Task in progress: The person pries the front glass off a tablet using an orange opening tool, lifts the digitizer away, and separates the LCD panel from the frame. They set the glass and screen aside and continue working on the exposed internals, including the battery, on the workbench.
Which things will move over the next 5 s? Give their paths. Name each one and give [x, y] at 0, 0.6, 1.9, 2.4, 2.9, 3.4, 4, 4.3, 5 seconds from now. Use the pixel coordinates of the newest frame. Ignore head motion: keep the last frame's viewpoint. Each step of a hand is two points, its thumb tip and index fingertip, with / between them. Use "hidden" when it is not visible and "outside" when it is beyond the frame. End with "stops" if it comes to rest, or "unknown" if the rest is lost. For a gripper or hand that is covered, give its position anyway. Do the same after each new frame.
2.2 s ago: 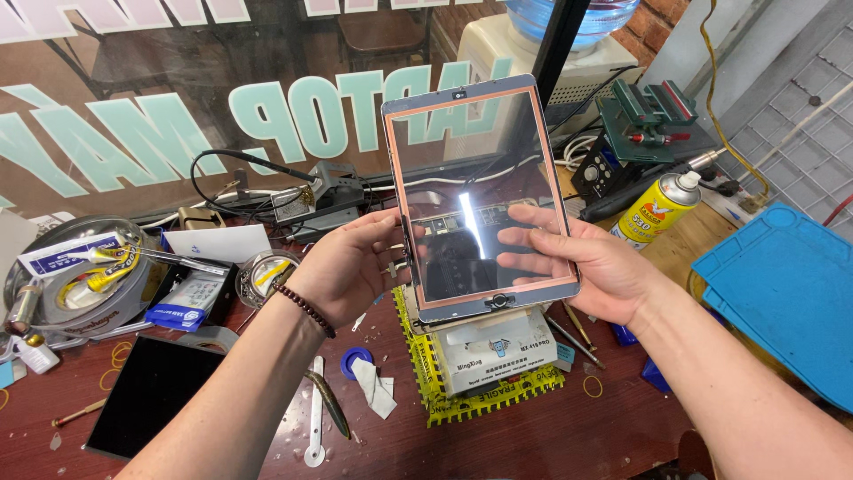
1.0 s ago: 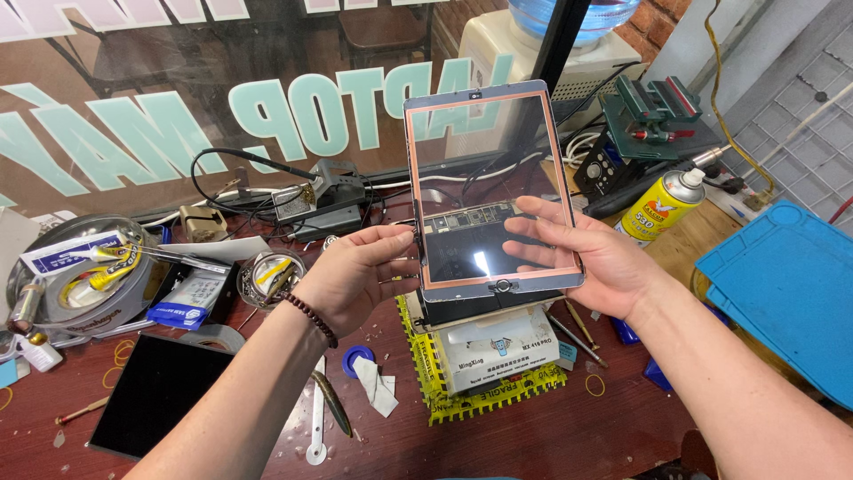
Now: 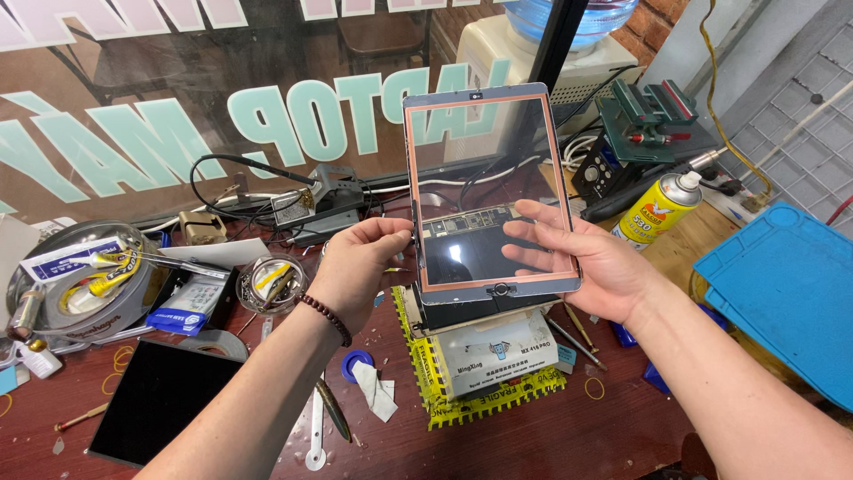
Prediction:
white-bordered tablet front glass (digitizer): [490, 192] [488, 195] [485, 193] [485, 194] [484, 187] [390, 110] [358, 162] [383, 173] [199, 286]
left hand: [405, 233]/[412, 232] [414, 234]/[415, 231] [358, 190]/[424, 229] [416, 246]/[424, 230] [418, 248]/[424, 227] [431, 172]/[416, 130] [345, 209]/[356, 159] [360, 211]/[375, 166] [157, 331]/[172, 304]
right hand: [544, 226]/[520, 207] [541, 231]/[518, 211] [540, 229]/[516, 209] [537, 228]/[516, 209] [538, 226]/[513, 207] [494, 182]/[477, 144] [528, 176]/[513, 177] [520, 182]/[498, 187] [361, 266]/[353, 276]

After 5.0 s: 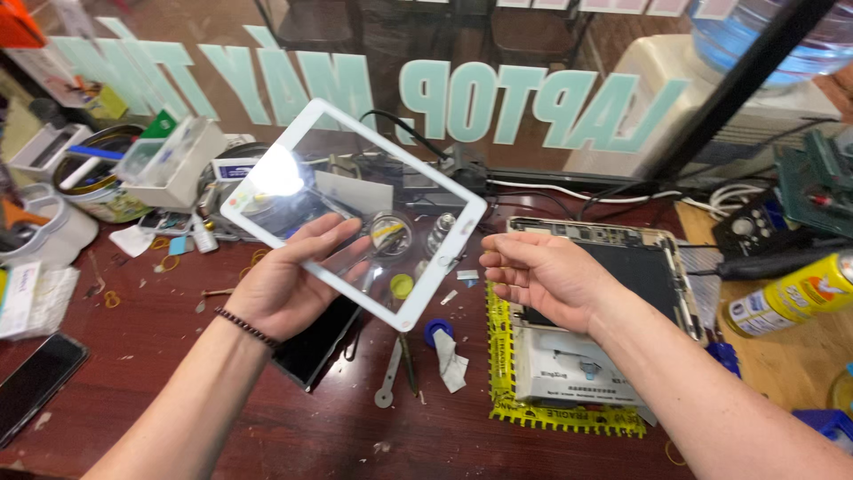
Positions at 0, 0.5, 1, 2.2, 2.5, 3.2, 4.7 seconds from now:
white-bordered tablet front glass (digitizer): [355, 213] [7, 325] [94, 413] [214, 350] stops
left hand: [325, 237]/[335, 220] [9, 332]/[1, 321] [142, 389]/[131, 359] [521, 257]/[505, 261] [558, 280]/[514, 254] [641, 312]/[623, 256] [569, 341]/[579, 320]
right hand: [499, 237]/[485, 245] [364, 249]/[357, 254] [362, 248]/[356, 253] [697, 272]/[708, 262] [657, 288]/[671, 265] [673, 278]/[658, 273] [638, 316]/[696, 256]

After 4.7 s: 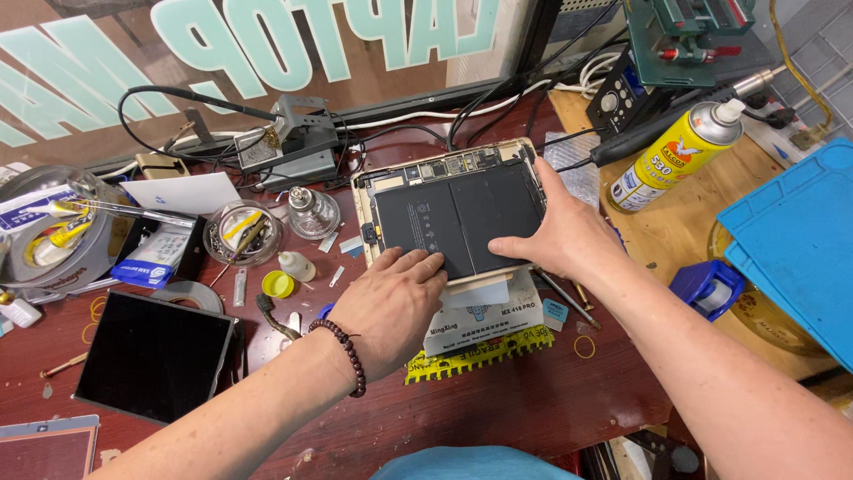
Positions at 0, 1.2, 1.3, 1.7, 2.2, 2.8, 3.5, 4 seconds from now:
left hand: [426, 309]/[435, 280] [526, 273]/[491, 187] [529, 271]/[493, 189] [510, 307]/[479, 243] [344, 233]/[348, 244] [370, 252]/[376, 243] [357, 189]/[359, 180] [349, 183]/[358, 179]
right hand: [501, 250]/[547, 163] [505, 223]/[536, 193] [502, 224]/[538, 192] [503, 227]/[534, 199] [502, 228]/[531, 198] [502, 227]/[531, 198] [502, 223]/[528, 193] [530, 153]/[536, 130]

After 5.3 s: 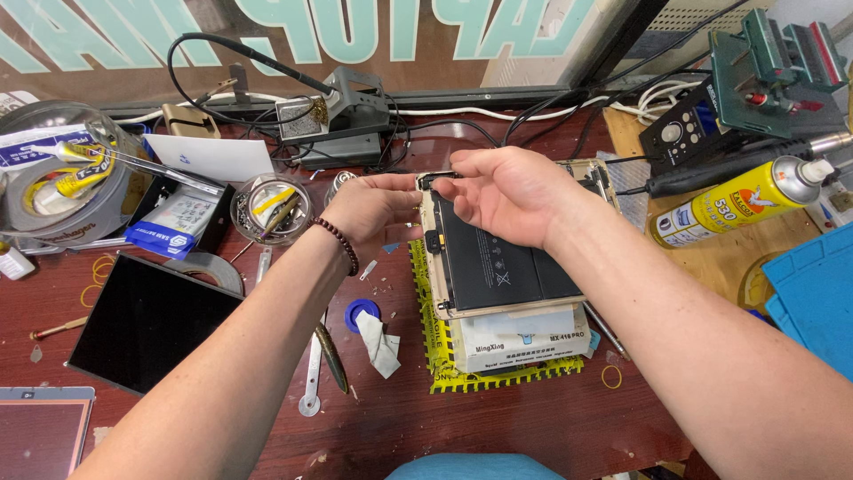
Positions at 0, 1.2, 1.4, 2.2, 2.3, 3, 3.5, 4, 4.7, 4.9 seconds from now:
opened tablet body with exposed battery: [517, 243] [525, 237] [525, 236] [526, 236] [526, 237] [529, 237] [532, 239] [522, 249] [535, 271] [537, 271]
left hand: [419, 194]/[422, 186] [424, 195]/[429, 195] [425, 196]/[425, 195] [428, 191]/[432, 189] [430, 192]/[432, 193] [426, 191]/[435, 192] [427, 182]/[439, 186] [479, 108]/[475, 127] [551, 230]/[550, 208] [566, 239]/[567, 203]
right hand: [459, 156]/[452, 164] [459, 202]/[442, 185] [466, 202]/[440, 184] [459, 190]/[445, 177] [459, 193]/[443, 179] [486, 156]/[476, 140] [541, 150]/[544, 157] [593, 199]/[579, 216] [607, 262]/[596, 281] [607, 240]/[600, 249]

